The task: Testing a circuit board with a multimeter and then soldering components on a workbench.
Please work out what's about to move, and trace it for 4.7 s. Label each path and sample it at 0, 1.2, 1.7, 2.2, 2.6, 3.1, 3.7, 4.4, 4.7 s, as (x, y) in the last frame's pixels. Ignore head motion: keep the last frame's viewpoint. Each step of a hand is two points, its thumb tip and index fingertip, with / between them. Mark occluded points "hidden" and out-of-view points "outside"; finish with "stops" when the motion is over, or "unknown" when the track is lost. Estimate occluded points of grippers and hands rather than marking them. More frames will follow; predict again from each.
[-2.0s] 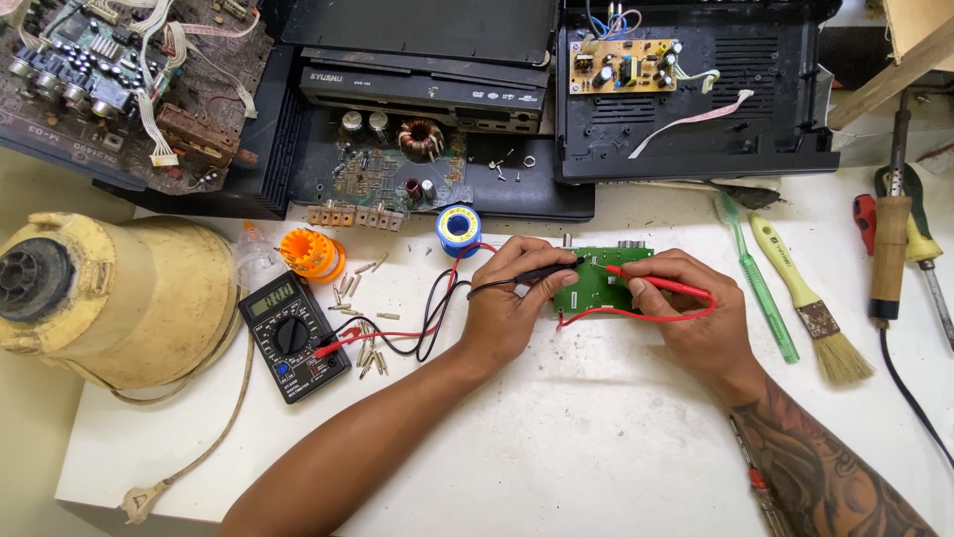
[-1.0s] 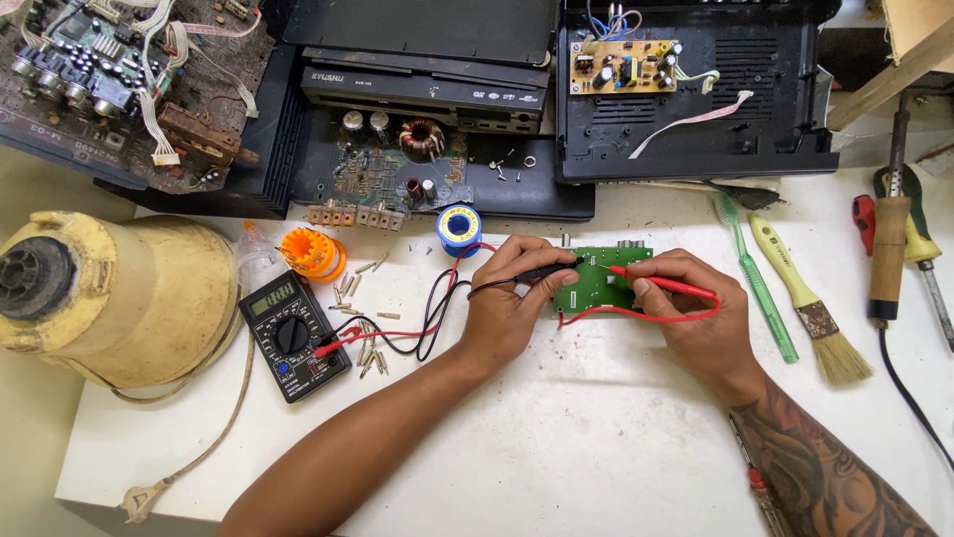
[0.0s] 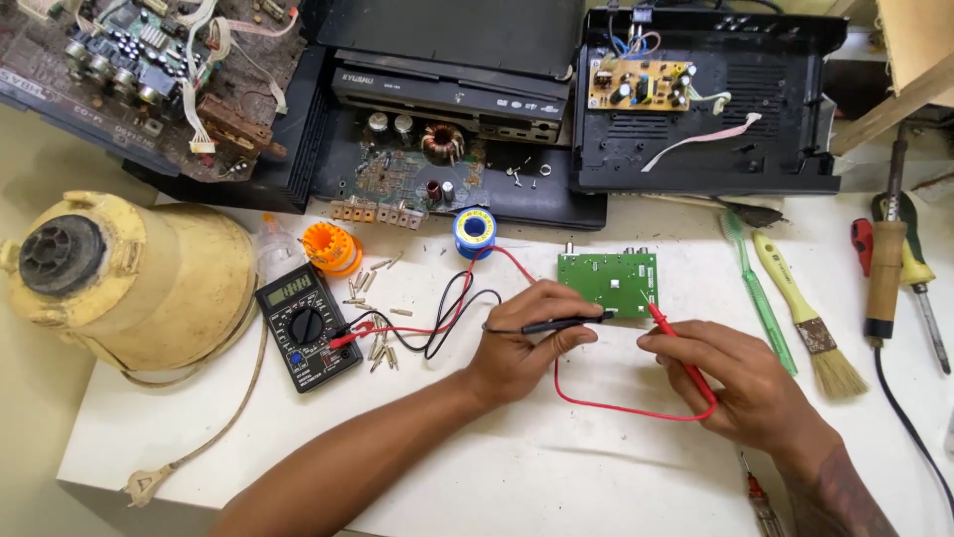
red multimeter probe: (678, 351) (693, 371) (698, 365) stops
black multimeter probe: (565, 322) (596, 381) (601, 382) (639, 361) (639, 407) stops
blue solder spool: (474, 233) (474, 233) (474, 233) (474, 233) (474, 233) (483, 228) (471, 207) (582, 326) (589, 332)
left hand: (590, 334)/(597, 309) (617, 391)/(622, 373) (616, 400)/(618, 376) (564, 503)/(625, 418) (474, 261)/(512, 215) (463, 241)/(504, 211) (466, 224)/(501, 176) (584, 349)/(630, 316) (601, 365)/(633, 302)
right hand: (668, 363)/(646, 343) (713, 381)/(682, 360) (632, 433)/(633, 371) (672, 386)/(654, 354) (662, 423)/(644, 396) (726, 355)/(730, 322) (715, 351)/(717, 321) (617, 356)/(612, 342) (624, 338)/(616, 328)

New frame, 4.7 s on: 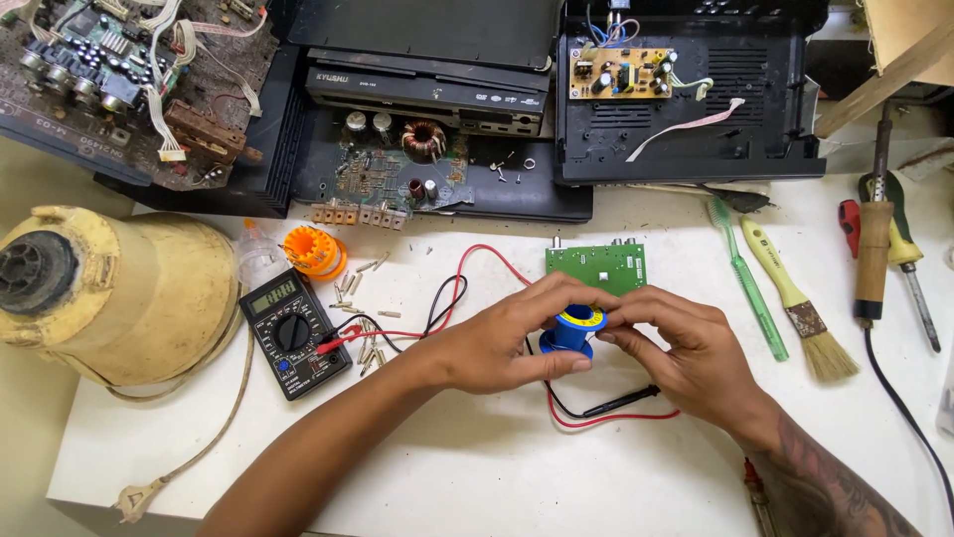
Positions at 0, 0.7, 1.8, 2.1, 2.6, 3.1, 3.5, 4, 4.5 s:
blue solder spool: (572, 330) (554, 309) (554, 310) (562, 293) (529, 262) (509, 248) (503, 239) stops
left hand: (585, 363)/(615, 297) (562, 323)/(587, 279) (568, 342)/(578, 268) (556, 317)/(565, 250) (527, 269)/(541, 228) (508, 252)/(515, 216) (508, 250)/(502, 206) stops
right hand: (609, 333)/(600, 324) (610, 322)/(593, 310) (600, 318)/(587, 305) (600, 312)/(587, 301) (632, 272)/(663, 215) (619, 278)/(637, 227) (611, 274)/(633, 220) (724, 215)/(728, 195) (864, 271)/(840, 246)

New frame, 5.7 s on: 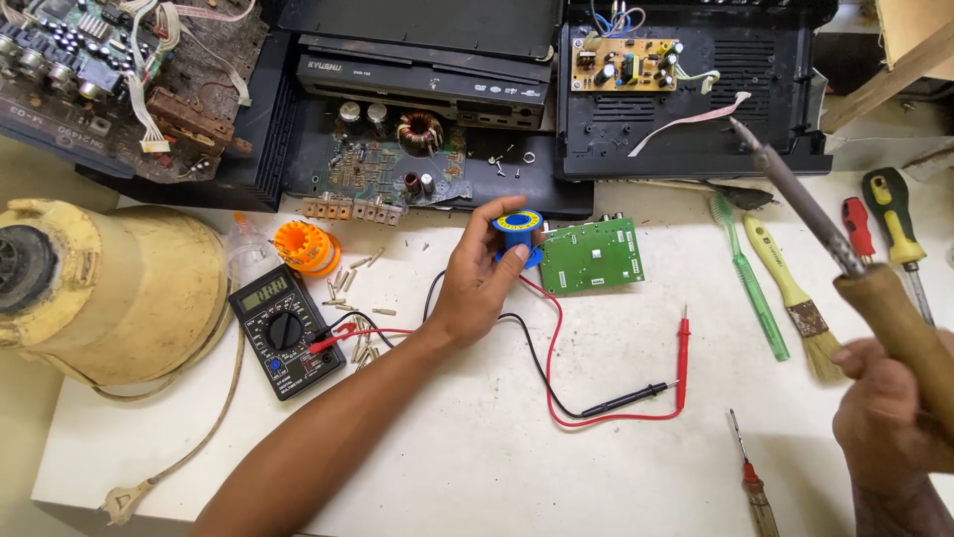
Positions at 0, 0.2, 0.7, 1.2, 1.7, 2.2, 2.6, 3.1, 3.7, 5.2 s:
green circuit board: (590, 255) (590, 255) (590, 255) (596, 257) (590, 252) (591, 250) (589, 233) (590, 240) (584, 231) (586, 227)
blue solder spool: (517, 239) (517, 237) (519, 235) (526, 239) (530, 241) (531, 238) (524, 234) (524, 242) (521, 242) (477, 244)
wooden-handled soldering iron: (879, 298) (849, 280) (712, 271) (675, 238) (649, 235) (652, 233) (637, 216) (657, 227) (624, 215) (711, 282)
left hand: (525, 249)/(524, 204) (524, 248)/(523, 206) (526, 247)/(525, 206) (531, 253)/(533, 205) (536, 254)/(538, 203) (539, 253)/(541, 202) (532, 247)/(532, 200) (530, 255)/(530, 208) (529, 257)/(521, 208) (514, 253)/(489, 215)
right hand: (880, 351)/(887, 360) (908, 350)/(936, 270) (670, 315)/(667, 274) (622, 282)/(640, 273) (603, 279)/(621, 272) (605, 277)/(626, 272) (600, 256)/(609, 256) (606, 266)/(624, 263) (589, 254)/(597, 252) (744, 329)/(713, 271)

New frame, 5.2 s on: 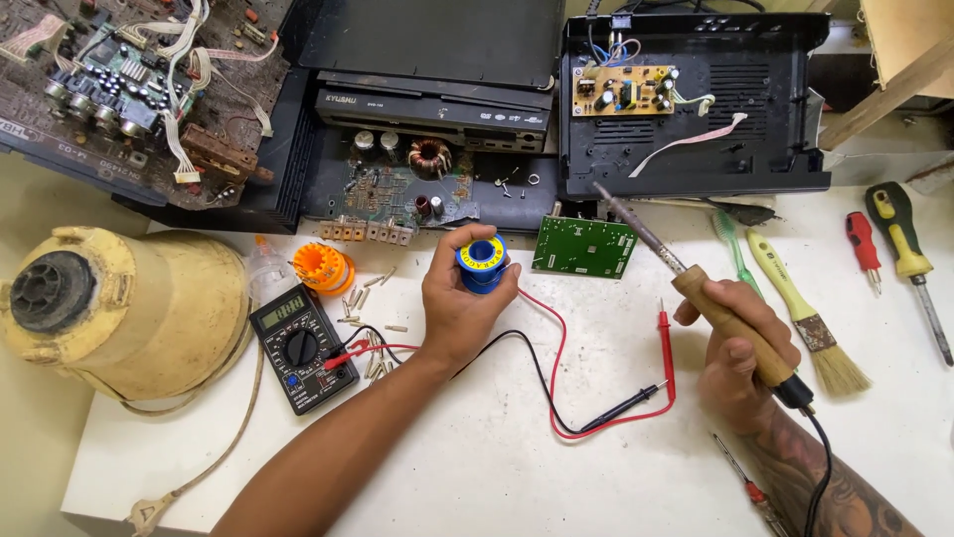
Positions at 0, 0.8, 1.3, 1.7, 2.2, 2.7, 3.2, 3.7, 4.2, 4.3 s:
blue solder spool: (481, 263) (490, 240) (490, 241) (495, 238) (492, 238) (498, 243) (494, 242) (489, 238) stops
wooden-handled soldering iron: (707, 297) (678, 306) (671, 304) stops
left hand: (517, 271)/(493, 235) (523, 239)/(500, 213) (524, 240)/(499, 212) (527, 239)/(507, 211) (525, 238)/(505, 210) (534, 251)/(511, 215) (529, 248)/(507, 214) (523, 242)/(498, 208) stops
right hand: (740, 342)/(710, 286) (689, 319)/(676, 284) (684, 317)/(668, 283) (681, 313)/(667, 284) (680, 313)/(666, 282) (684, 314)/(663, 281) (692, 317)/(670, 283) (689, 317)/(666, 287) stops

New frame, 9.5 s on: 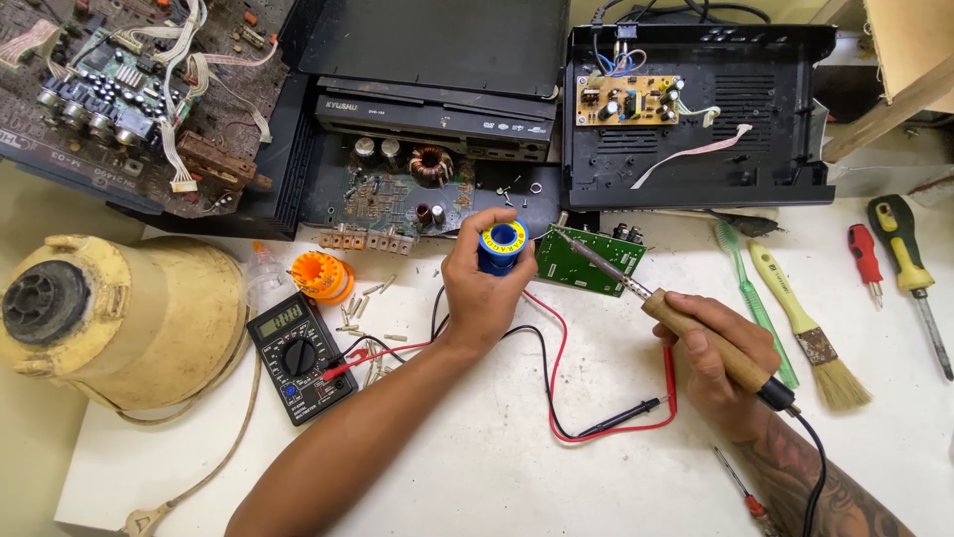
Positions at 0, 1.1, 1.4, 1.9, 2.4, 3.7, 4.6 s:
green circuit board: (589, 261) (589, 261) (589, 261) (589, 261) (589, 261) (611, 300) (611, 347)
blue solder spool: (501, 246) (502, 245) (503, 244) (498, 246) (497, 256) (523, 300) (515, 307)
wooden-handled soldering iron: (675, 318) (675, 318) (675, 318) (684, 324) (752, 309) (720, 285) (788, 343)
left hand: (530, 247)/(512, 219) (532, 248)/(514, 219) (532, 245)/(514, 215) (532, 246)/(511, 219) (533, 261)/(509, 226) (557, 317)/(542, 272) (547, 321)/(528, 278)
right hand: (688, 330)/(674, 297) (690, 329)/(673, 299) (689, 329)/(674, 299) (701, 335)/(682, 302) (676, 356)/(670, 335) (633, 323)/(669, 312) (769, 423)/(801, 353)

